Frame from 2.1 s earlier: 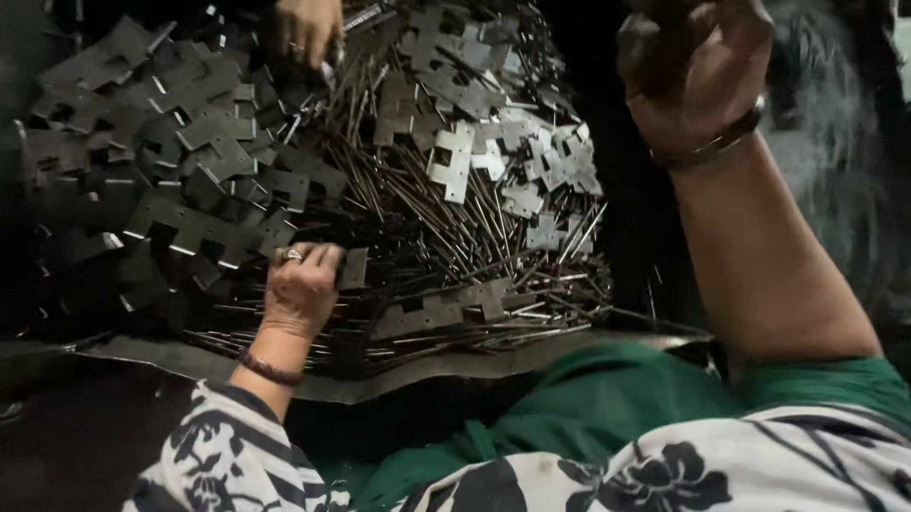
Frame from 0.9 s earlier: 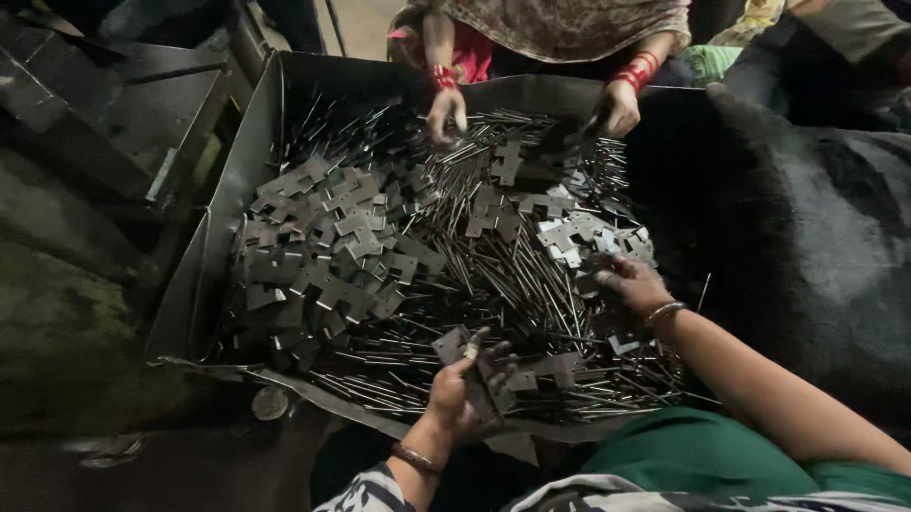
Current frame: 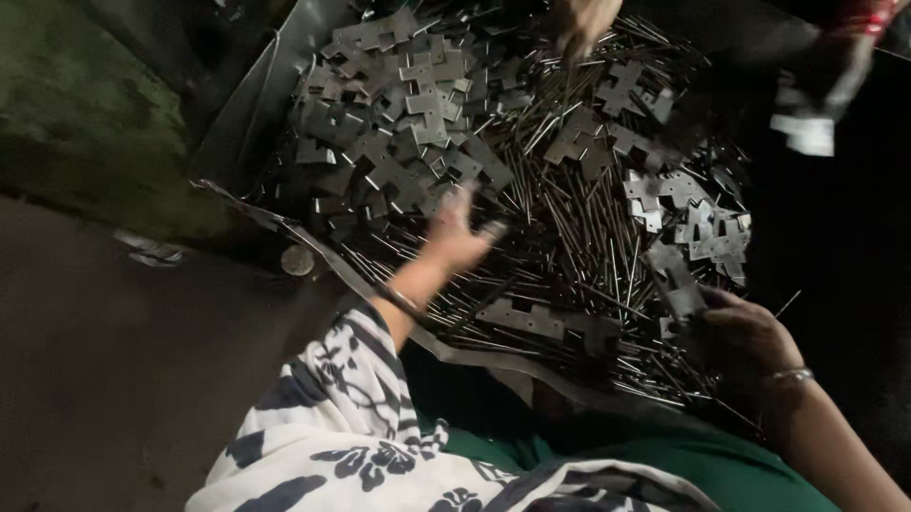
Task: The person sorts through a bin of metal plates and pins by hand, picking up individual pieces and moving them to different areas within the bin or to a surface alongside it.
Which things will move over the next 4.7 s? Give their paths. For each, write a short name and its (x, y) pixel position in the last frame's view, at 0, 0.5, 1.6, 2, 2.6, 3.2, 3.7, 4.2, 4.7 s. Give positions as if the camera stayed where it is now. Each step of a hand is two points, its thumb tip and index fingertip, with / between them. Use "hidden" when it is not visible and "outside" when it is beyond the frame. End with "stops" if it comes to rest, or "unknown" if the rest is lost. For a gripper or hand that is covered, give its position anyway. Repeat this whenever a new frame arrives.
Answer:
notched metal hinge plate: hidden hidden (432, 209) (481, 305) (476, 274) (486, 293) (566, 333) (564, 304) (671, 282)
notched metal hinge plate: hidden hidden hidden (656, 244) (678, 276) (683, 294) (671, 334) (576, 323) (678, 295)
left hand: (500, 232)/(471, 183) (401, 210)/(361, 151) (457, 235)/(464, 217) (457, 308)/(473, 290) (494, 296)/(497, 293) (504, 288)/(516, 273) (573, 311)/(605, 315) (548, 278)/(600, 287) (535, 309)/(534, 254)
right hand: (686, 314)/(669, 284) (909, 352)/outside (695, 260)/(664, 207) (683, 256)/(672, 240) (716, 265)/(725, 255) (730, 295)/(726, 292) (691, 335)/(667, 312) (597, 347)/(572, 283) (712, 317)/(690, 278)

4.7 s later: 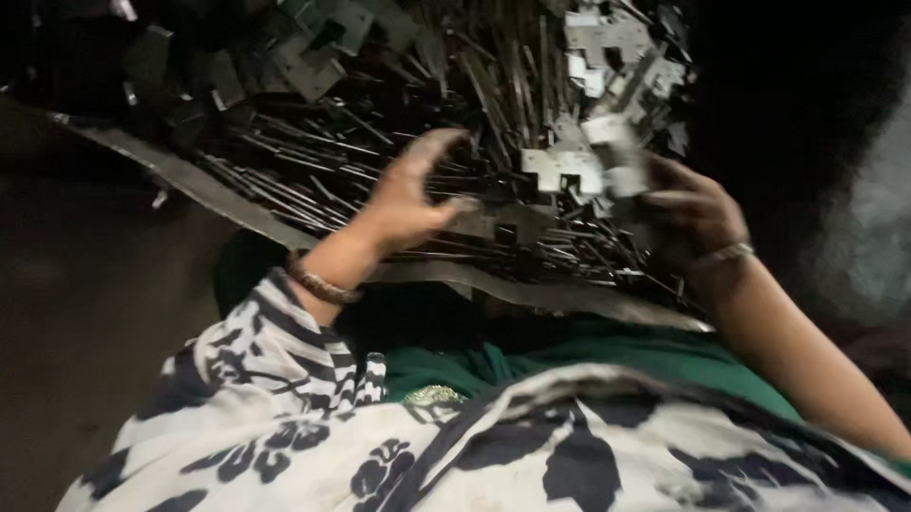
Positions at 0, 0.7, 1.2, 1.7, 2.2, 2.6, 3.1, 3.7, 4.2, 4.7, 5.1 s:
notched metal hinge plate: (498, 223) (498, 223) (498, 223) (511, 248) (622, 256) (723, 263) (743, 261) (719, 229) (793, 208) (616, 201) (689, 172)
notched metal hinge plate: hidden hidden hidden hidden hidden hidden hidden (356, 134) (425, 143) (456, 156) (486, 149)
left hand: (469, 207)/(463, 139) (318, 110)/(292, 48) (341, 121)/(323, 68) (360, 115)/(345, 88) (368, 102)/(299, 62) (375, 95)/(323, 66) (359, 111)/(313, 64) (344, 161)/(341, 130) (438, 161)/(442, 112) (482, 146)/(487, 151) (488, 169)/(481, 120)
right hand: (657, 195)/(634, 152) (789, 166)/(825, 130) (525, 267)/(492, 227) (514, 259)/(484, 227) (530, 252)/(503, 208) (644, 221)/(649, 165) (656, 232)/(625, 182) (647, 237)/(628, 203) (639, 183)/(630, 143) (563, 188)/(560, 154) (630, 156)/(637, 130)

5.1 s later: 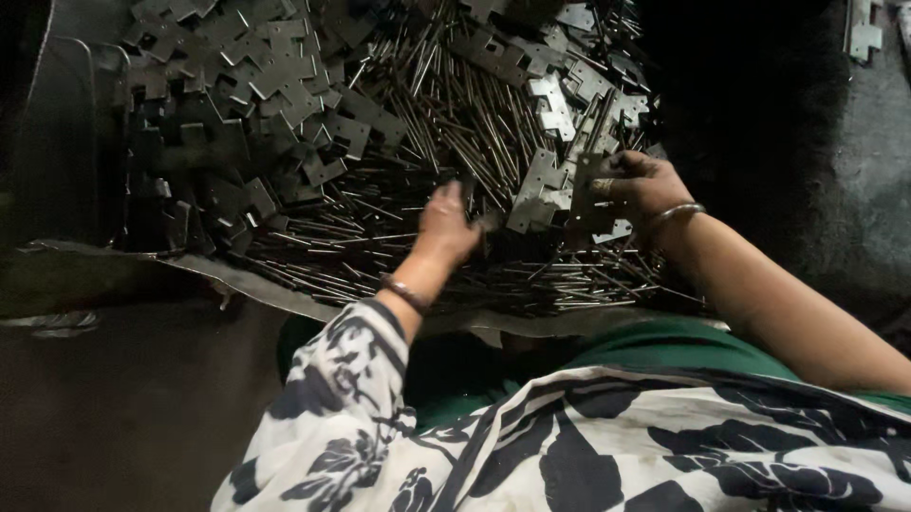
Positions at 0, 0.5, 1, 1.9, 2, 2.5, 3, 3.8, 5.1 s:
notched metal hinge plate: (595, 199) (649, 187) (521, 216) hidden hidden hidden hidden hidden hidden
notched metal hinge plate: (470, 206) (439, 233) (499, 200) hidden hidden hidden hidden hidden hidden
notched metal hinge plate: hidden hidden hidden (264, 159) (324, 163) (489, 201) (492, 191) (535, 212) hidden
left hand: (476, 223)/(460, 183) (464, 252)/(476, 226) (512, 202)/(534, 195) (298, 164)/(275, 161) (339, 167)/(338, 155) (460, 198)/(476, 185) (494, 187)/(496, 166) (528, 180)/(558, 186) (422, 184)/(424, 160)
right hand: (596, 187)/(597, 163) (667, 204)/(655, 174) (547, 247)/(505, 199) (742, 177)/(762, 140) (627, 218)/(626, 172) (598, 249)/(597, 201) (620, 219)/(614, 205) (554, 224)/(513, 189) (604, 227)/(593, 176)

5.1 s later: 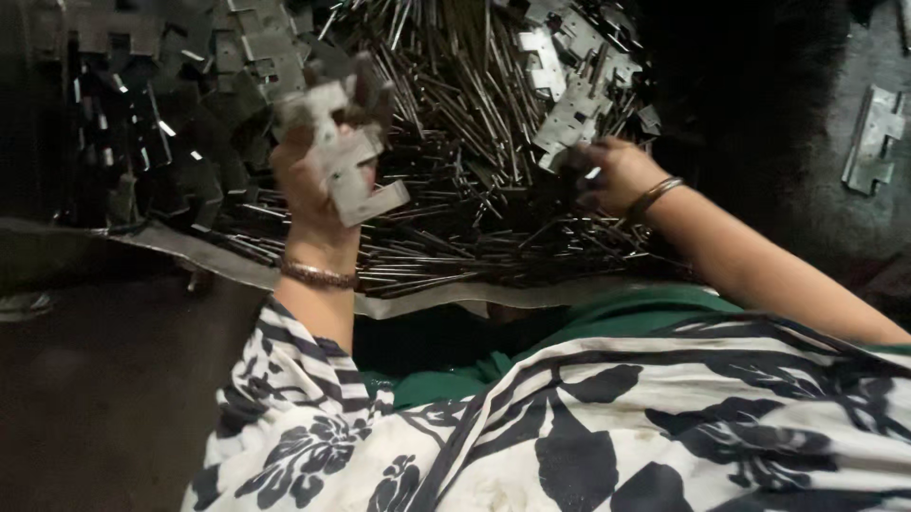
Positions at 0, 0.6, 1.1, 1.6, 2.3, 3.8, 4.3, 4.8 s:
notched metal hinge plate: (346, 154) (460, 199) (467, 179) (601, 132) hidden hidden hidden hidden
notched metal hinge plate: (576, 171) (587, 173) (521, 179) (607, 149) hidden hidden hidden hidden
notched metal hinge plate: hidden hidden hidden hidden (409, 221) (384, 179) (442, 176) outside
notched metal hinge plate: hidden hidden hidden hidden hidden (543, 146) (455, 194) outside
left hand: (389, 159)/(389, 131) (450, 195)/(460, 181) (448, 155)/(476, 140) (324, 120)/(273, 66) (427, 237)/(411, 210) (388, 157)/(394, 150) (444, 165)/(476, 167) (215, 161)/(158, 131)
right hand: (584, 202)/(575, 147) (621, 184)/(613, 161) (542, 192)/(534, 146) (629, 163)/(614, 129) (699, 196)/(697, 167) (588, 196)/(570, 160) (473, 227)/(457, 176) outside

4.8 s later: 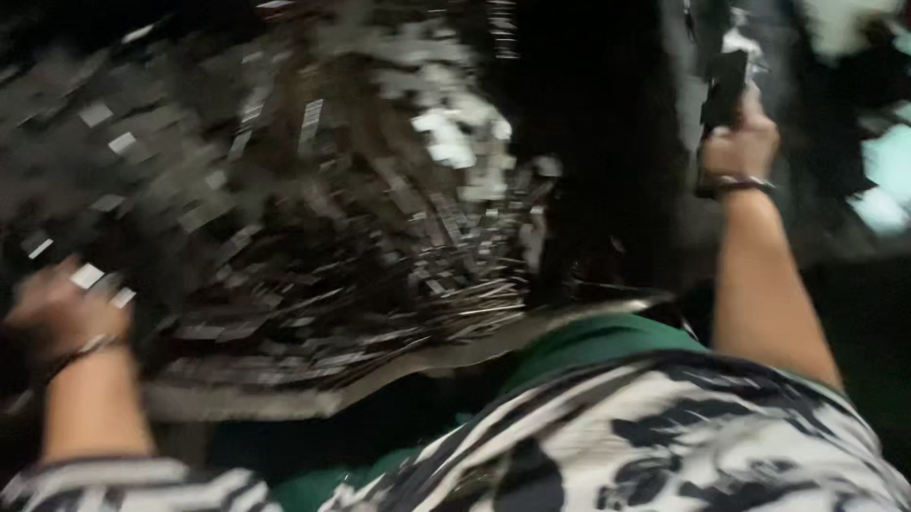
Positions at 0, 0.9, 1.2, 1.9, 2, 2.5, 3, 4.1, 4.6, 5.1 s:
notched metal hinge plate: hidden (241, 275) (470, 251) (394, 233) (412, 266) (528, 211) hidden hidden hidden hidden
notched metal hinge plate: hidden hidden (542, 209) (543, 193) (515, 191) (531, 220) hidden hidden hidden hidden
left hand: (134, 304)/(69, 291) (243, 243)/(253, 218) (457, 269)/(476, 227) (426, 238)/(431, 219) (418, 243)/(424, 223) (477, 269)/(483, 236) (93, 323)/outside (89, 267)/(31, 250) (301, 207)/(299, 192) (76, 276)/outside
right hand: (724, 132)/(744, 82) (538, 267)/(504, 241) (532, 220)/(527, 205) (558, 221)/(546, 193) (525, 224)/(517, 192) (552, 215)/(536, 194) (506, 129)/(501, 103) (563, 172)/(556, 147) (409, 241)/(376, 163) (372, 185)/(352, 138)

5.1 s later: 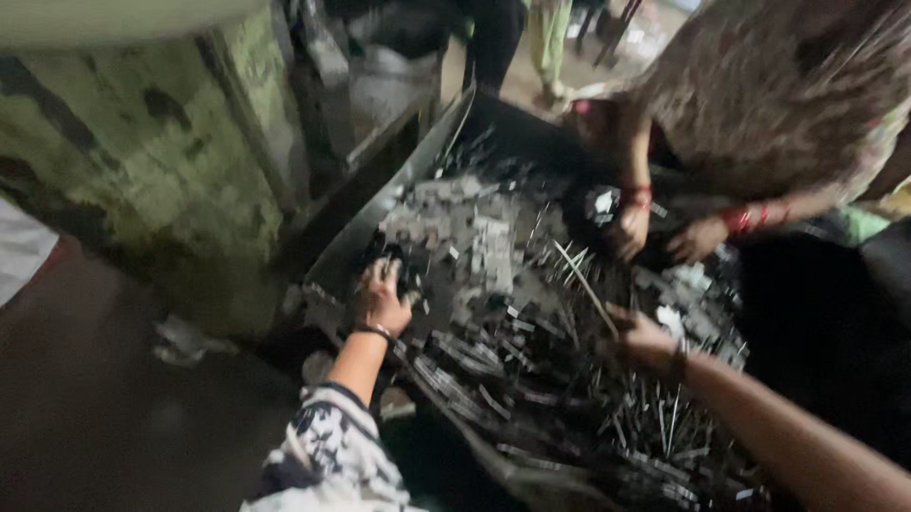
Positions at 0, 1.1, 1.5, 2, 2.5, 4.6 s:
thin metal rod tongs: (587, 289) (492, 312) (563, 362) (565, 339) (426, 248) outside
left hand: (419, 292)/(407, 262) (408, 280)/(395, 242) (396, 287)/(398, 245) (398, 287)/(400, 248) (403, 292)/(402, 247) unknown
right hand: (601, 352)/(601, 315) (552, 329)/(530, 287) (626, 402)/(599, 353) (628, 359)/(597, 305) (466, 267)/(465, 235) outside

